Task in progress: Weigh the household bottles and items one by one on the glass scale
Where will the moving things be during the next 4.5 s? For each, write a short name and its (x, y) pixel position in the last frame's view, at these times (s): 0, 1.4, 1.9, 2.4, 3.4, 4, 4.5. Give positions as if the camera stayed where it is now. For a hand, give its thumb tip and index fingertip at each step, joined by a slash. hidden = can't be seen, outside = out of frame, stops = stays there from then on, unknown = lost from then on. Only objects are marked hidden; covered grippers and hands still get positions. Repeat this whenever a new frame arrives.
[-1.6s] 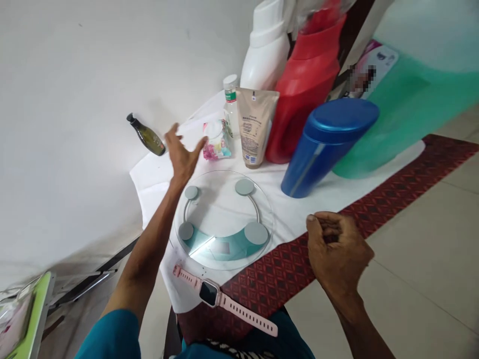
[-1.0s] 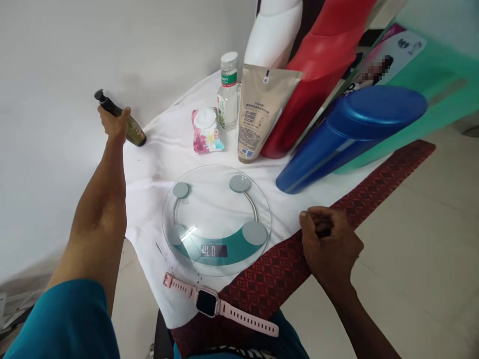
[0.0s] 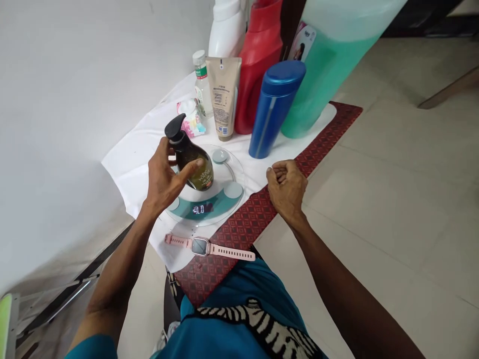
dark olive pump bottle: (192, 160) (208, 146) (237, 118) (237, 117) (240, 120) stops
colorful wet wipes pack: (192, 117) (192, 117) (192, 117) (192, 117) (192, 117) (187, 119) (200, 176)
left hand: (205, 159)/(184, 140) (163, 212)/(166, 210) (163, 212)/(167, 211) (164, 212)/(168, 212) (158, 167)/(149, 165) (187, 124)/(171, 118) (201, 192)/(184, 168)
right hand: (268, 170)/(273, 169) (193, 155)/(206, 123) (224, 132)/(234, 103) (226, 131)/(233, 105) (231, 167)/(233, 172) (257, 171)/(273, 192) (255, 171)/(270, 191)

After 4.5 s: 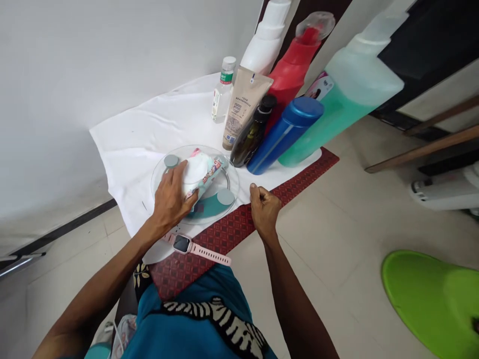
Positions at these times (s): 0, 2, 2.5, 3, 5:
dark olive pump bottle: (251, 135) (251, 135) (251, 135) (256, 113) (185, 148)
colorful wet wipes pack: (202, 175) hidden (121, 112) stops
right hand: (252, 183)/(258, 205) (256, 182)/(264, 203) (260, 182)/(266, 202) (265, 181)/(268, 204) (259, 183)/(258, 204)

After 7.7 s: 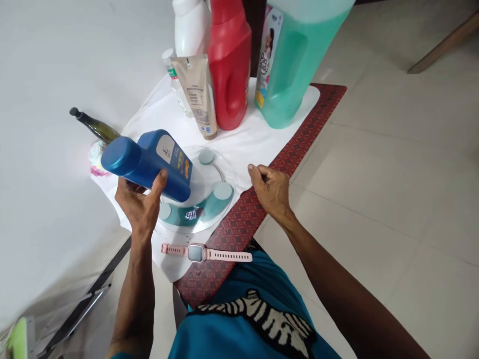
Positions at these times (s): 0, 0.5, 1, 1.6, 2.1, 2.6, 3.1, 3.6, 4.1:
blue plastic bottle: (152, 165) (154, 164) (154, 164) (91, 155) (97, 155) (92, 153) stops
beige squeeze tube: (197, 94) (197, 94) (197, 94) (197, 94) (197, 94) (197, 94) (195, 100) (162, 81) (152, 170)
left hand: (165, 171)/(146, 173) (78, 208)/(92, 200) (164, 188)/(140, 179) (110, 153)/(89, 161) (111, 155)/(95, 160) (143, 135)/(102, 124) (211, 107)/(180, 85) (186, 98)/(154, 82) (179, 181)/(147, 155)

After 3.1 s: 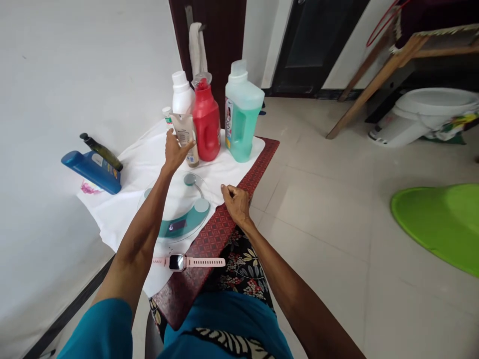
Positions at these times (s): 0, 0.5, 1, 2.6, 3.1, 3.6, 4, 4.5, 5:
beige squeeze tube: (186, 138) (168, 124) (151, 177) (115, 139) stops
small clear bottle with green label: (168, 119) (168, 119) (168, 119) (168, 119) (168, 119) (170, 115) (159, 126) (162, 175) (161, 181)
left hand: (197, 143)/(175, 127) (179, 136)/(160, 123) (170, 190)/(147, 169) (135, 141)/(121, 147) (137, 138)/(113, 141) (179, 112)/(171, 109) (159, 113)/(148, 118) (165, 168)/(156, 161) (155, 181)/(145, 165)

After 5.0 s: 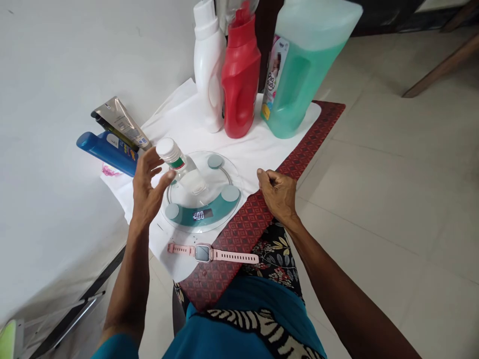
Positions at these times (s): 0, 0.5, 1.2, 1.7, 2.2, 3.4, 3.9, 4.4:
small clear bottle with green label: (182, 170) (183, 167) (130, 139) (126, 139) stops
white detergent jug: (210, 70) (210, 70) (210, 70) (210, 70) (205, 58) (164, 149) (148, 92) (148, 92)
left hand: (175, 170)/(162, 149) (196, 186)/(172, 162) (140, 136)/(125, 140) (140, 139)/(113, 133) (214, 68)/(198, 86) (150, 155)/(142, 178) (115, 178)/(139, 186) (133, 200)/(142, 195)

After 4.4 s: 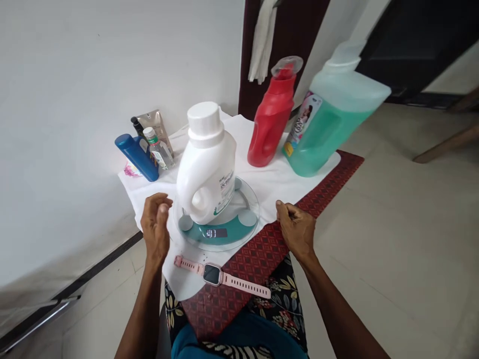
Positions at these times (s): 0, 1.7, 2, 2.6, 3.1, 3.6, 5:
red detergent jug: (271, 118) (271, 118) (271, 118) (266, 114) (216, 126) (204, 171) (217, 162)
left hand: (165, 202)/(168, 199) (194, 119)/(171, 116) (274, 124)/(252, 116) (274, 97)/(258, 124) (217, 123)/(195, 155) (203, 175)/(186, 201) (205, 185)/(197, 203)
right hand: (275, 199)/(284, 222) (287, 197)/(297, 218) (286, 198)/(295, 218) (288, 197)/(298, 217) (287, 198)/(296, 220) (283, 196)/(292, 220) unknown

